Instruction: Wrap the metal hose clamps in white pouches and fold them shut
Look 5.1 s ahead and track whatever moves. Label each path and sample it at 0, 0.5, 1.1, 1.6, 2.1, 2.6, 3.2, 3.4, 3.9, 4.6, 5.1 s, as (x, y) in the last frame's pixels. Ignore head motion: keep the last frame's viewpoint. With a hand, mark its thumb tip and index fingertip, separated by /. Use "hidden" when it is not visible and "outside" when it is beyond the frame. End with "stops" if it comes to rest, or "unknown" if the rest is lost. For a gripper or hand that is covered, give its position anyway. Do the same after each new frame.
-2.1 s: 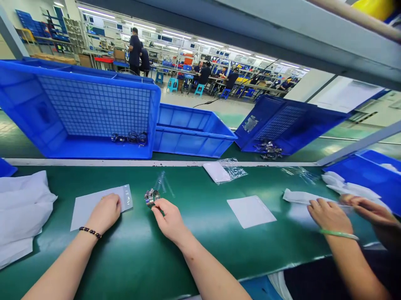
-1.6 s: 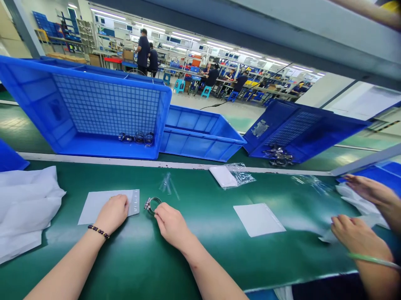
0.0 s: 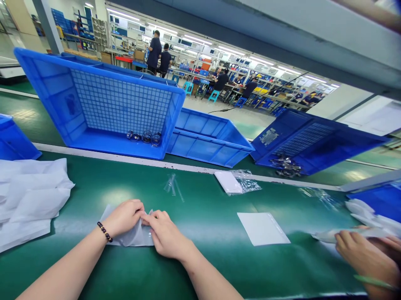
white pouch: (130, 232) (147, 210) (149, 212) (148, 217) (148, 224) stops
left hand: (142, 210)/(143, 218) (137, 201)/(140, 206) (137, 204)/(137, 211) (148, 199)/(147, 201) (150, 204)/(150, 202) (144, 198)/(145, 197) stops
right hand: (155, 229)/(143, 217) (149, 226)/(161, 196) (152, 223)/(147, 215) (158, 209)/(155, 204) (159, 208)/(164, 209) (158, 201)/(154, 200) (150, 190)/(146, 193) (154, 189)/(150, 192) (146, 195)/(144, 197) (144, 197)/(142, 197) (153, 189)/(150, 193)

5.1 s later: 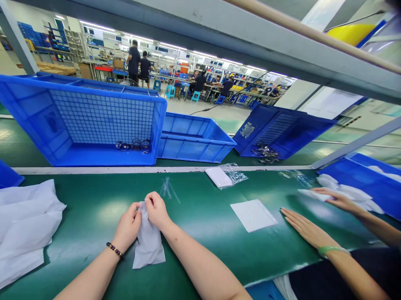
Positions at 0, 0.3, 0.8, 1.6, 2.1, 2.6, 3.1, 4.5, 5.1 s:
white pouch: (148, 238) (149, 231) (149, 232) (149, 232) (149, 231) (148, 232) (149, 231) (154, 245) (150, 242)
left hand: (142, 212)/(144, 208) (140, 211)/(142, 206) (139, 210)/(141, 205) (139, 210)/(142, 204) (140, 210)/(142, 204) (140, 210)/(142, 204) (141, 210)/(143, 205) (134, 254)/(142, 259) (130, 246)/(138, 251)
right hand: (150, 198)/(147, 202) (174, 184)/(171, 186) (171, 179)/(170, 180) (174, 182)/(170, 182) (165, 187)/(161, 189) (172, 190)/(170, 192) (181, 199)/(174, 198) (173, 244)/(166, 249) (170, 245)/(163, 248)

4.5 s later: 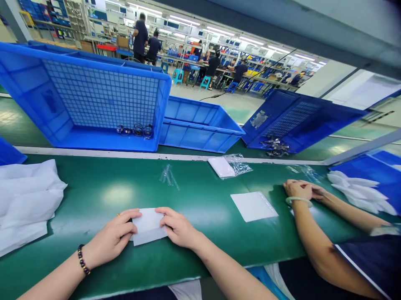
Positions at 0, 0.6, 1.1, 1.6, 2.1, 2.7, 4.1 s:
left hand: (129, 232)/(137, 237) (126, 225)/(134, 230) (127, 229)/(138, 225) (147, 265)/(148, 233) (147, 260)/(147, 230) (147, 259)/(147, 229) (148, 262)/(143, 229)
right hand: (169, 226)/(161, 230) (165, 227)/(159, 229) (165, 228)/(158, 230) (160, 232)/(159, 231) (155, 231)/(158, 216) (164, 228)/(160, 203) (162, 225)/(154, 206)

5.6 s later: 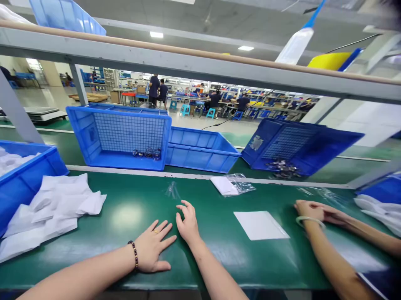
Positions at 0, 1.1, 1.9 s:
left hand: (170, 272)/(178, 237) (161, 228)/(168, 206) (164, 220)/(167, 215)
right hand: (180, 214)/(177, 208) (164, 239)/(167, 206) (177, 208)/(176, 207)

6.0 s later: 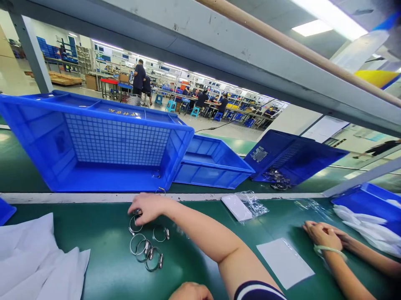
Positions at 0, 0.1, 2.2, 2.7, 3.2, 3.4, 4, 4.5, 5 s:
pile of metal hose clamps: (145, 239) (152, 231) stops
right hand: (137, 217)/(131, 208) (140, 193)/(138, 186) outside unknown

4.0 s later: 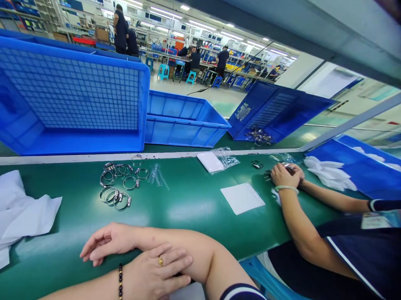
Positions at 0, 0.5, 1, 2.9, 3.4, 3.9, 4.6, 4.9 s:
right hand: (86, 262)/(82, 260) (90, 262)/(84, 261) (91, 265)/(82, 263) (93, 260)/(87, 255) (179, 172)/(173, 171) (203, 168)/(211, 160) (203, 169)/(206, 163) (198, 169)/(201, 162)

